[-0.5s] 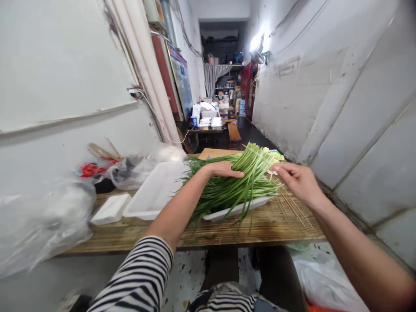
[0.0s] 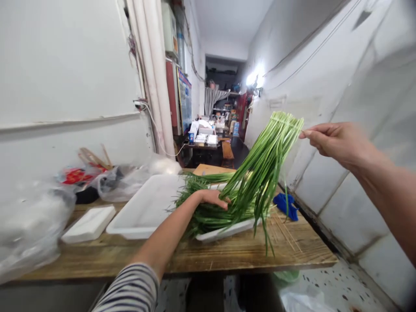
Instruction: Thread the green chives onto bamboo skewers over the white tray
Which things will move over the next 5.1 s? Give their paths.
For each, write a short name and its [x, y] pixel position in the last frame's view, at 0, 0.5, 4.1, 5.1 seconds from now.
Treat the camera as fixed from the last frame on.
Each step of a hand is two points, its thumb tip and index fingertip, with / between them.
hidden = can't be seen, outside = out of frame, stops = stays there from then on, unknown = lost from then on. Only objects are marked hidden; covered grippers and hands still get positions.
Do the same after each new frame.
skewered bunch of green chives: [261, 165] [273, 129] [221, 160] [137, 125]
left hand: [227, 209]/[228, 206] [212, 189]/[201, 181] unknown
right hand: [304, 132]/[300, 137] [317, 94]/[309, 103] [236, 156]/[237, 156] [170, 107]/[179, 107]

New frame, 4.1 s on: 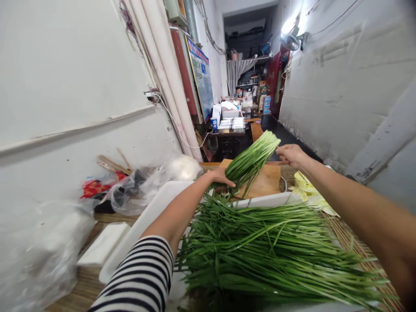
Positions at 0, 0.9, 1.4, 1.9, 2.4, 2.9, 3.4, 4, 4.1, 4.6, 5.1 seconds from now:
skewered bunch of green chives: [250, 161] [28, 136] [101, 283] [60, 194] outside [138, 218] [98, 236] [114, 236] stops
thin bamboo skewer: hidden hidden hidden hidden hidden hidden hidden hidden hidden [376, 282] outside
right hand: [275, 151]/[278, 152] [67, 60]/[73, 46] unknown

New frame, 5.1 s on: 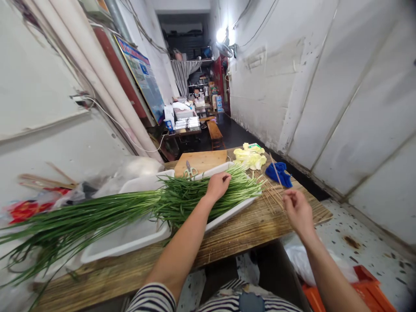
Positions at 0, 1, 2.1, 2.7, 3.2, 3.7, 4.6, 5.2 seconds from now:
thin bamboo skewer: [280, 182] [249, 209] [253, 221] [254, 223] [254, 223] [252, 223] [258, 221] [257, 216]
left hand: [230, 178]/[233, 179] [235, 180]/[236, 182] [234, 183]/[237, 181] [235, 184]/[238, 182] [235, 184]/[237, 183] [235, 184]/[236, 183] [238, 181]/[240, 180] [237, 179]/[237, 177]
right hand: [285, 196]/[281, 190] [253, 222]/[249, 209] [248, 208]/[244, 196] [249, 208]/[244, 195] [249, 206]/[244, 194] [247, 204]/[242, 194] [252, 201]/[248, 194] [249, 199]/[243, 193]

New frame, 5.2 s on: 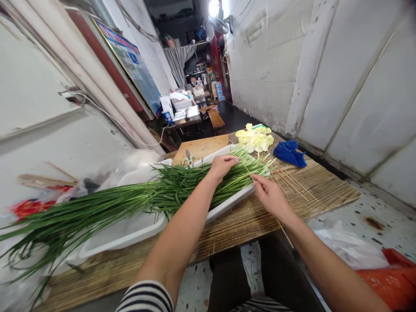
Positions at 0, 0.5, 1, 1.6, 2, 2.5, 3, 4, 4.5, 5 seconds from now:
left hand: [239, 161]/[240, 159] [240, 161]/[240, 159] [239, 161]/[240, 158] [239, 161]/[240, 159] [239, 162]/[240, 159] [238, 161]/[239, 158] [239, 161]/[239, 159] [243, 168]/[246, 167] [246, 172]/[245, 171] [240, 164]/[241, 165]
right hand: [254, 182]/[248, 176] [253, 180]/[247, 175] [253, 181]/[247, 175] [253, 181]/[246, 175] [254, 180]/[247, 175] [253, 180]/[247, 175] [254, 181]/[248, 175] [252, 177]/[245, 172] [262, 188]/[259, 179] [256, 182]/[249, 176]

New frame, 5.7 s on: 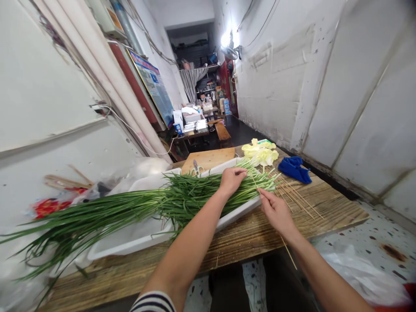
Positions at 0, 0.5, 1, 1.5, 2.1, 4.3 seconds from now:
left hand: [246, 174]/[248, 171] [247, 174]/[248, 171] [253, 180]/[256, 179] [253, 180]/[252, 181] [246, 172]/[247, 172] [246, 173]/[247, 172]
right hand: [261, 195]/[254, 189] [261, 196]/[254, 189] [262, 191]/[256, 185] [267, 201]/[262, 192] [261, 193]/[256, 187] [261, 194]/[254, 188]

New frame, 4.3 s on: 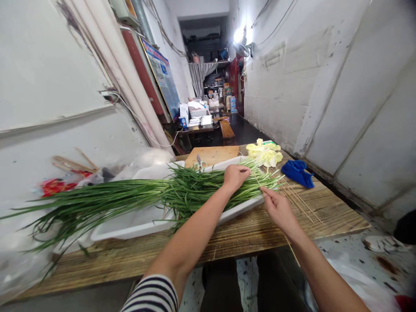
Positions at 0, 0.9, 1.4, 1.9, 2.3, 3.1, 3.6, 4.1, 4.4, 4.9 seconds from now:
thin bamboo skewer: [276, 216] [271, 210] [272, 212] [271, 212] [272, 213] [273, 213] [273, 213] [274, 213] [271, 215] [274, 229]
left hand: [249, 172]/[250, 171] [254, 180]/[257, 181] unknown
right hand: [263, 194]/[256, 187] [263, 189]/[256, 184] [262, 192]/[257, 185] [263, 192]/[257, 185] [263, 193]/[257, 185] [263, 193]/[257, 186] [263, 192]/[257, 186] [263, 191]/[256, 186] [263, 192]/[257, 185] [268, 205]/[264, 195]

